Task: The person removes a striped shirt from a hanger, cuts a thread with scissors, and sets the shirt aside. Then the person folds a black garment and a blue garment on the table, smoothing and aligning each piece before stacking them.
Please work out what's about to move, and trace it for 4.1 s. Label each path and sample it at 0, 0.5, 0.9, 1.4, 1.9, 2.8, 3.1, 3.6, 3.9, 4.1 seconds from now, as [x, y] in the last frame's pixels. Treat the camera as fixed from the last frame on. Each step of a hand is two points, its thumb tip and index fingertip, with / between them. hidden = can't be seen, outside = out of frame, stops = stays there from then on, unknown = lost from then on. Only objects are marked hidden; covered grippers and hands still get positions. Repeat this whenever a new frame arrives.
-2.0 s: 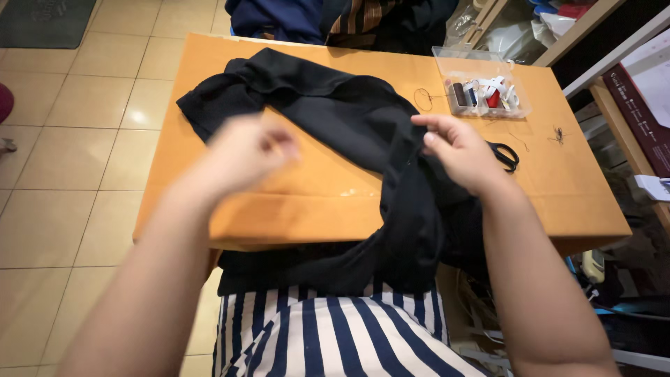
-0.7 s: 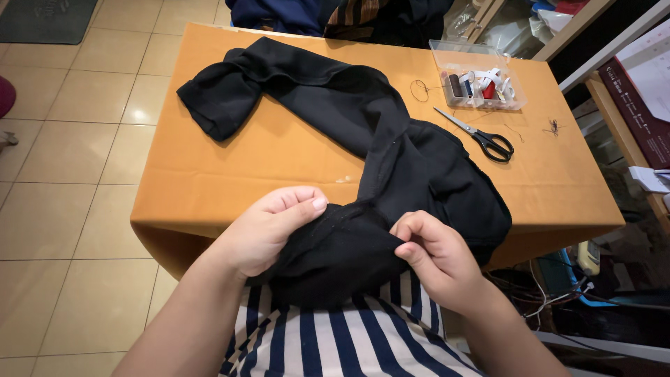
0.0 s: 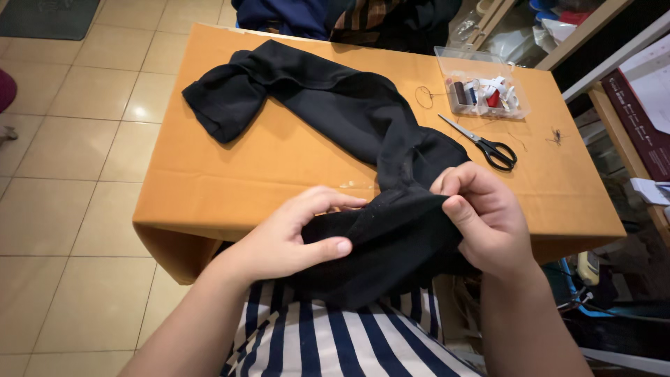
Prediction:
black trousers: [396, 183] [391, 185] [388, 188] [386, 178] [378, 191] [356, 154] [353, 153] [364, 154] [362, 169] [353, 163]
left hand: [349, 246]/[360, 208] [347, 207]/[349, 214] [352, 216]/[358, 224] [349, 238]/[349, 234] [255, 239]/[270, 226] [269, 165]/[254, 153] [281, 184]/[250, 138] [186, 176]/[203, 134] [222, 153]/[217, 145] [245, 139]/[240, 122]
right hand: [445, 199]/[447, 197] [430, 235]/[436, 232] [419, 230]/[405, 218] [399, 210]/[392, 221] [535, 77]/[506, 91] [372, 217]/[369, 203] [318, 216]/[320, 185] [532, 107]/[518, 115] [447, 156]/[451, 150] [439, 144]/[444, 129]

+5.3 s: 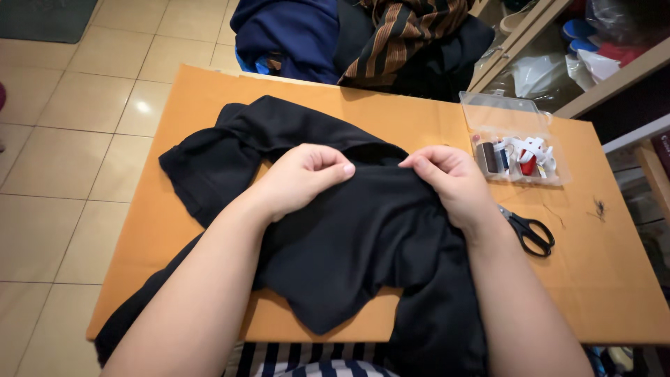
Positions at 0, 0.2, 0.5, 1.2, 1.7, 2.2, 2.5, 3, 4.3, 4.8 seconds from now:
black trousers: [351, 215] [348, 215] [344, 221] [349, 219] [369, 233] [366, 279] [404, 270] [367, 250] [357, 260] [347, 257]
left hand: [350, 170]/[353, 181] [348, 182]/[355, 181] [347, 197]/[350, 178] [323, 188]/[309, 189] [272, 224]/[277, 213] [324, 282]/[302, 256] [243, 292]/[260, 276] [186, 272]/[193, 236] [104, 229]/[123, 241] [89, 239]/[108, 229]
right hand: [415, 163]/[404, 166] [414, 168]/[406, 163] [413, 195]/[406, 162] [440, 171]/[430, 154] [490, 162]/[494, 150] [362, 217]/[359, 220] [546, 153]/[540, 163] [414, 194]/[412, 193] [464, 213]/[457, 207] [475, 200]/[466, 196]

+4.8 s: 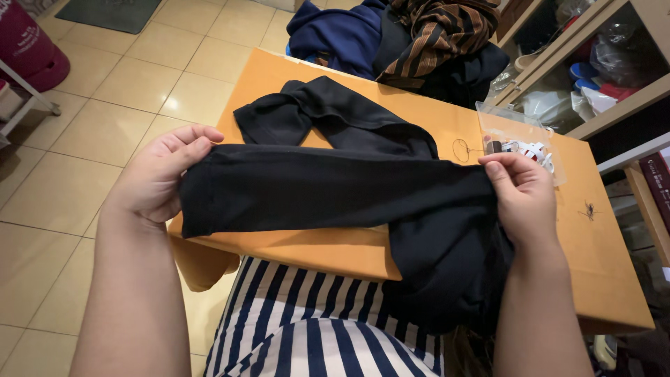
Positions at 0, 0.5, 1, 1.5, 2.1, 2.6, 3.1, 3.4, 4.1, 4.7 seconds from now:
black trousers: [387, 188] [389, 190] [389, 208] [390, 205] [382, 187] [374, 184] [376, 184] [386, 191] [373, 219] [377, 213]
left hand: [204, 142]/[215, 139] [218, 155]/[229, 153] [338, 202]/[342, 188] [341, 194]/[339, 189] [233, 104]/[243, 99] [400, 256]/[406, 251] [436, 300]/[444, 289] [465, 272]/[454, 221] [374, 211]/[383, 176] [378, 243]/[380, 213]
right hand: [490, 163]/[483, 159] [498, 162]/[488, 162] [496, 177]/[486, 174] [495, 181]/[487, 177] [510, 188]/[511, 170] [490, 263]/[510, 264] [510, 243]/[501, 242] [522, 212]/[486, 172] [516, 210]/[517, 177] [428, 237]/[428, 208]

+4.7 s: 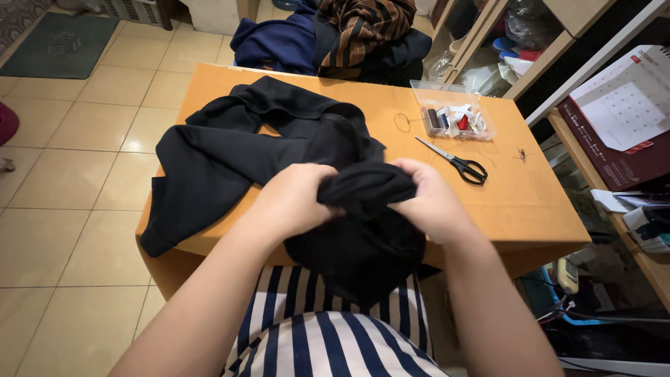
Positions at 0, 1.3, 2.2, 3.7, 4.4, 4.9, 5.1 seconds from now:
black trousers: [330, 188] [315, 197] [307, 204] [290, 198] [296, 203] [303, 206] [317, 195]
left hand: [335, 214]/[334, 189] [313, 220]/[329, 173] [295, 159]/[328, 172] [274, 148]/[308, 135] [286, 161]/[315, 178] [312, 200]/[280, 204] [352, 183]/[314, 167]
right hand: [377, 200]/[374, 176] [382, 192]/[363, 183] [372, 212]/[345, 200] [383, 176]/[396, 148] [348, 244]/[333, 226] [345, 197]/[361, 154] [352, 215]/[360, 162]

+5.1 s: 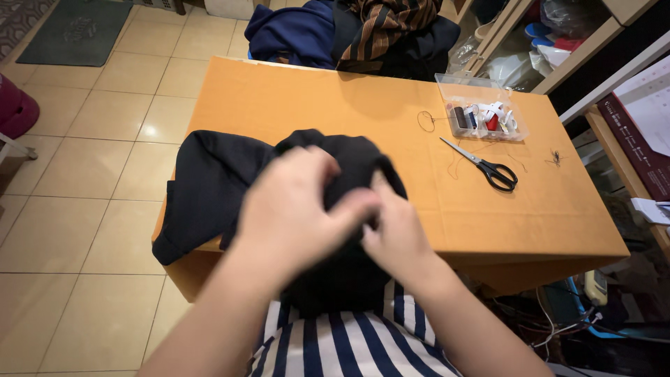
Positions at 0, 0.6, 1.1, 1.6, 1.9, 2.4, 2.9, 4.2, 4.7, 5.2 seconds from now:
black trousers: [330, 204] [325, 218] [319, 215] [313, 220] [305, 221] [306, 211] [325, 234] [310, 222] [315, 240] [332, 248]
left hand: [369, 198]/[327, 178] [335, 176]/[306, 157] [303, 153]/[327, 159] [297, 163]/[323, 156] [287, 166]/[318, 169] [377, 291]/[380, 259] [340, 211]/[342, 185] [272, 224]/[272, 226] [296, 305]/[302, 278] [248, 240]/[255, 187]
right hand: [367, 223]/[376, 167] [423, 174]/[414, 164] [390, 200]/[386, 162] [391, 243]/[398, 232] [349, 270]/[349, 257] [378, 239]/[386, 201] [387, 249]/[377, 223] [511, 208]/[490, 197] [512, 236]/[488, 229] [515, 222]/[499, 214]

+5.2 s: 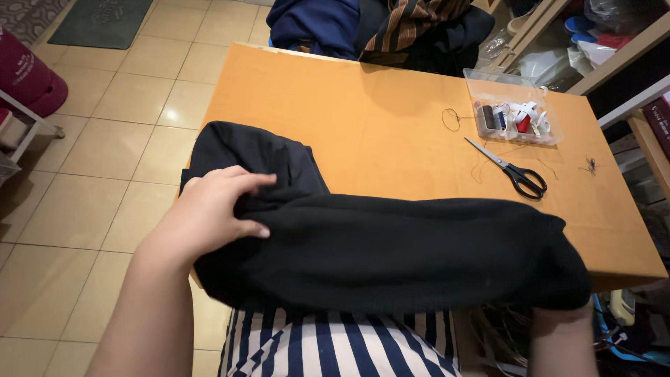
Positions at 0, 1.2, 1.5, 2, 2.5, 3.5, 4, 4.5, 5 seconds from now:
black trousers: [345, 246] [317, 211] [323, 216] [326, 214] [333, 204] [328, 213] [326, 213] [331, 234] [328, 233]
left hand: [262, 234]/[272, 180] [298, 245]/[293, 232] [329, 205]/[335, 175] [318, 217]/[326, 198] [369, 212]/[371, 199] [252, 157]/[243, 127] [230, 165]/[232, 169] [242, 204]/[238, 208] [273, 195]/[271, 211]
right hand: [542, 232]/[525, 222] [520, 265]/[506, 248] [518, 260]/[524, 221] [598, 238]/[618, 215] [380, 169]/[386, 165] [385, 218]/[387, 190] [415, 213]/[417, 208] [282, 198]/[280, 185] [299, 190]/[296, 193]

